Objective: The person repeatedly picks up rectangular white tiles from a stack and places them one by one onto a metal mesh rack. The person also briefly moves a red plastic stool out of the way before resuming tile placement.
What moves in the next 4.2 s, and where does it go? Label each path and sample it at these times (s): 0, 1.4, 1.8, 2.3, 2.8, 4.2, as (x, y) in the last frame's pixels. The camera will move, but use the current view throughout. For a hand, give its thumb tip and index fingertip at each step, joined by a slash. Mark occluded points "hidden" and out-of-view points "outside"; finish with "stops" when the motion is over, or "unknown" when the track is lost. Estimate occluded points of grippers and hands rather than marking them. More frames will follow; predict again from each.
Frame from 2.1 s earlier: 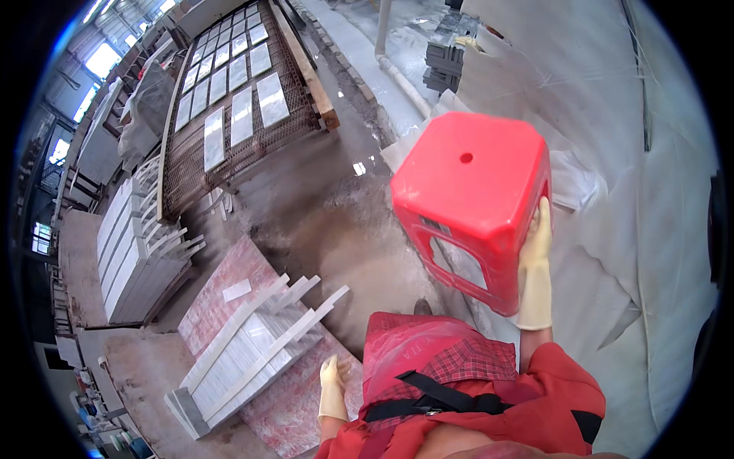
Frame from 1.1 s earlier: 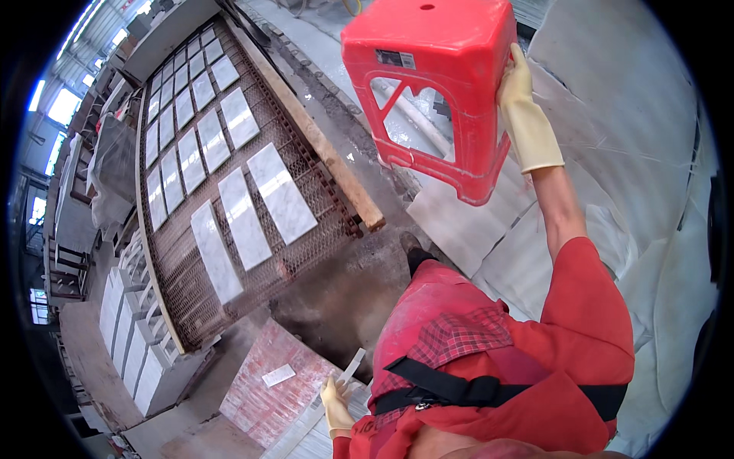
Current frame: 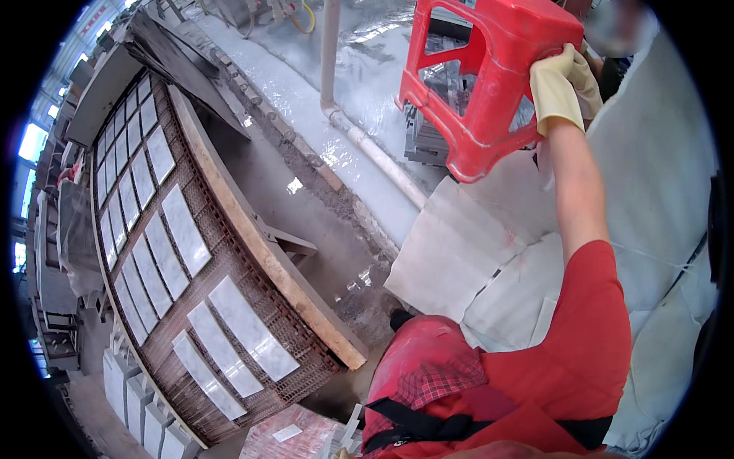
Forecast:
white marble tile: (208, 375) (204, 359) (189, 362) (192, 356) (187, 367) (180, 359)
white marble tile: hidden (173, 327) (200, 352) (203, 346) (212, 353) (194, 345)
left hand: (342, 432)/(344, 435) (231, 374)/(201, 370) (208, 376)/(188, 369) (212, 376)/(190, 369) (204, 380)/(178, 371) (199, 370)/(176, 367)
right hand: (532, 31)/(520, 30) (229, 393)/(230, 392) (208, 371)/(214, 371) (206, 356)/(202, 359) (202, 354)/(196, 359) (197, 366)/(203, 358)

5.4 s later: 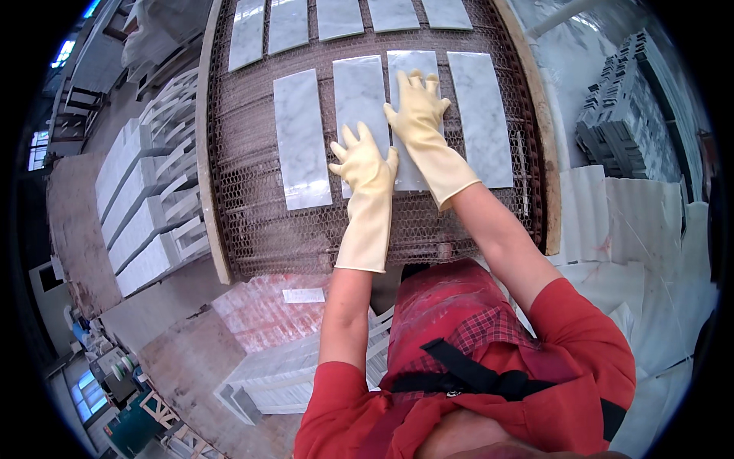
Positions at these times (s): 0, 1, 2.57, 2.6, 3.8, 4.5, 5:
white marble tile: (302, 140) (302, 140) (298, 112) (298, 114) (300, 107) stops
white marble tile: (415, 115) (419, 113) (418, 98) stops
white marble tile: (482, 118) (482, 118) (473, 99) (472, 98) (483, 93) (477, 79) (476, 81)
left hand: (391, 154)/(357, 126) (385, 145)/(352, 118) (325, 145)/(298, 120) (325, 145)/(298, 120) (337, 197)/(315, 180) (327, 343)/(309, 344) (415, 350)/(394, 348)
right hand: (388, 108)/(404, 75) (390, 103)/(400, 69) (458, 128)/(488, 95) (456, 128)/(487, 93) (454, 120)/(484, 92) (457, 103)/(484, 80) (462, 103)/(469, 77)

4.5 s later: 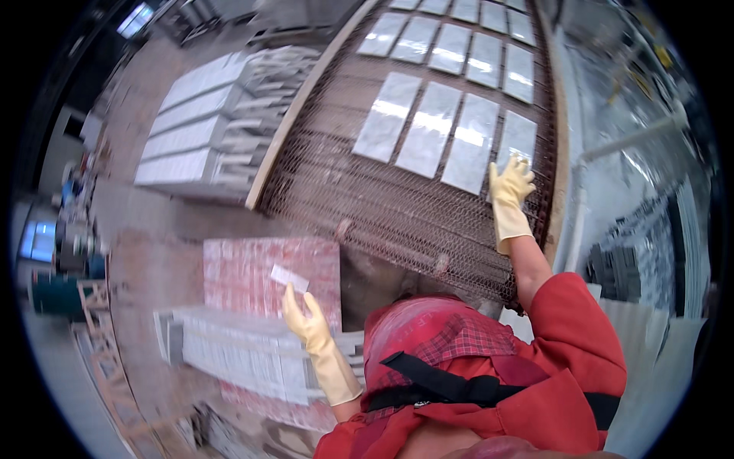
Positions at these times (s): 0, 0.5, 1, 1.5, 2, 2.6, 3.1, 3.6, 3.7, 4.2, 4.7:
left hand: (305, 296)/(290, 287) (375, 346)/(358, 335) (359, 369)/(346, 362) (335, 392)/(326, 387) (343, 430)/(335, 428) outside outside (292, 452)/(286, 446) (278, 449)/(270, 442) (227, 390)/(229, 384) (200, 374)/(205, 367)
right hand: (494, 165)/(520, 156) (499, 169)/(511, 152) (502, 162)/(511, 147) (414, 230)/(412, 212) (344, 358)/(339, 349) (367, 360)/(372, 351) (364, 402)/(372, 394) (360, 394)/(369, 387) (348, 391)/(357, 384) (239, 387)/(240, 377) (179, 343)/(169, 342)

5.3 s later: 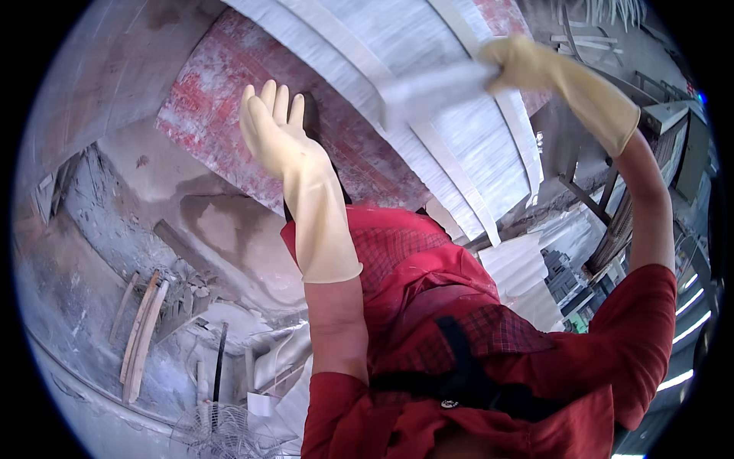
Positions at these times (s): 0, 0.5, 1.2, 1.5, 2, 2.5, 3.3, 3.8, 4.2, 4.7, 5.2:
thin bunch of white marble tiles: (447, 90) (495, 169) stops
thick bunch of white marble tiles: hidden hidden hidden outside outside outside (447, 94) (483, 152) (485, 145) stops
left hand: (252, 97)/(251, 90) (337, 89)/(332, 79) (266, 41)/(284, 38) (242, 42)/(266, 38) (241, 36)/(270, 33) (264, 36)/(285, 33) (275, 102)/(266, 104) (349, 104)/(334, 100) (324, 78)/(317, 80) (283, 59)/(291, 61) (274, 52)/(284, 53)
right hand: (495, 87)/(484, 63) (509, 172)/(505, 160) unknown

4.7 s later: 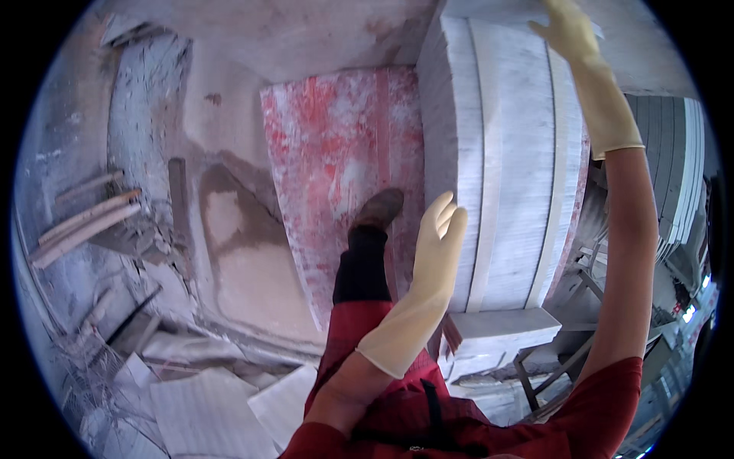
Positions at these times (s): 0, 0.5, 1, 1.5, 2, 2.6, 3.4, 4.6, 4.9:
white marble tile: hidden (500, 14) (535, 256) (520, 412) (504, 428) (494, 428) (567, 407) (624, 361) (624, 358)
white marble tile: hidden hidden hidden hidden hidden hidden (570, 414) (564, 380) (574, 386)
left hand: (461, 211)/(447, 199) (464, 204)/(452, 192) (462, 234)/(445, 211) (419, 302)/(410, 278) (475, 438)/(477, 423) (468, 443)/(476, 439) (552, 426)/(552, 412) (564, 398)/(560, 389) (574, 407)/(567, 394)
right hand: (490, 6)/outside (508, 26)/(512, 6) (548, 297)/(564, 271) (508, 422)/(516, 410) (508, 442)/(510, 426) (501, 443)/(501, 429) (575, 423)/(574, 411) (628, 368)/(626, 363) (626, 369)/(622, 367)

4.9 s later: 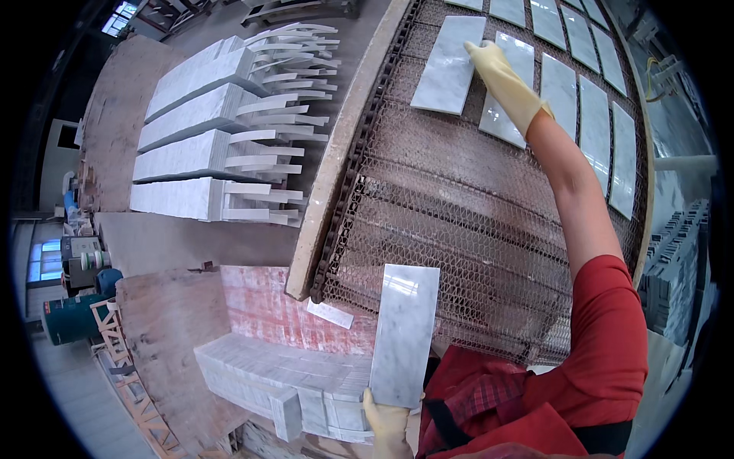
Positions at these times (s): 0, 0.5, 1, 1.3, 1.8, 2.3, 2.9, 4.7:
thin bunch of white marble tiles: (313, 411) (313, 411) (313, 411) (313, 411) (313, 411) (313, 411) (313, 411) (352, 433)
white marble tile: (404, 335) (416, 328) (446, 330) (476, 295) (468, 241) (471, 221) stops
white marble tile: hidden (383, 349) (394, 323) (399, 246) (397, 221) stops
left hand: (374, 390)/(387, 370) (401, 379)/(409, 365) (399, 370)/(388, 343) (388, 301)/(384, 271) (347, 323)/(348, 300) (354, 421)/(356, 409) (334, 441)/(334, 438) (345, 449)/(335, 431)
right hand: (464, 46)/(475, 47) (446, 363)/(448, 354) (454, 348)/(444, 337) (484, 312)/(473, 301) (469, 257)/(468, 252) (480, 274)/(487, 250) (336, 405)/(329, 389) (349, 448)/(358, 431)

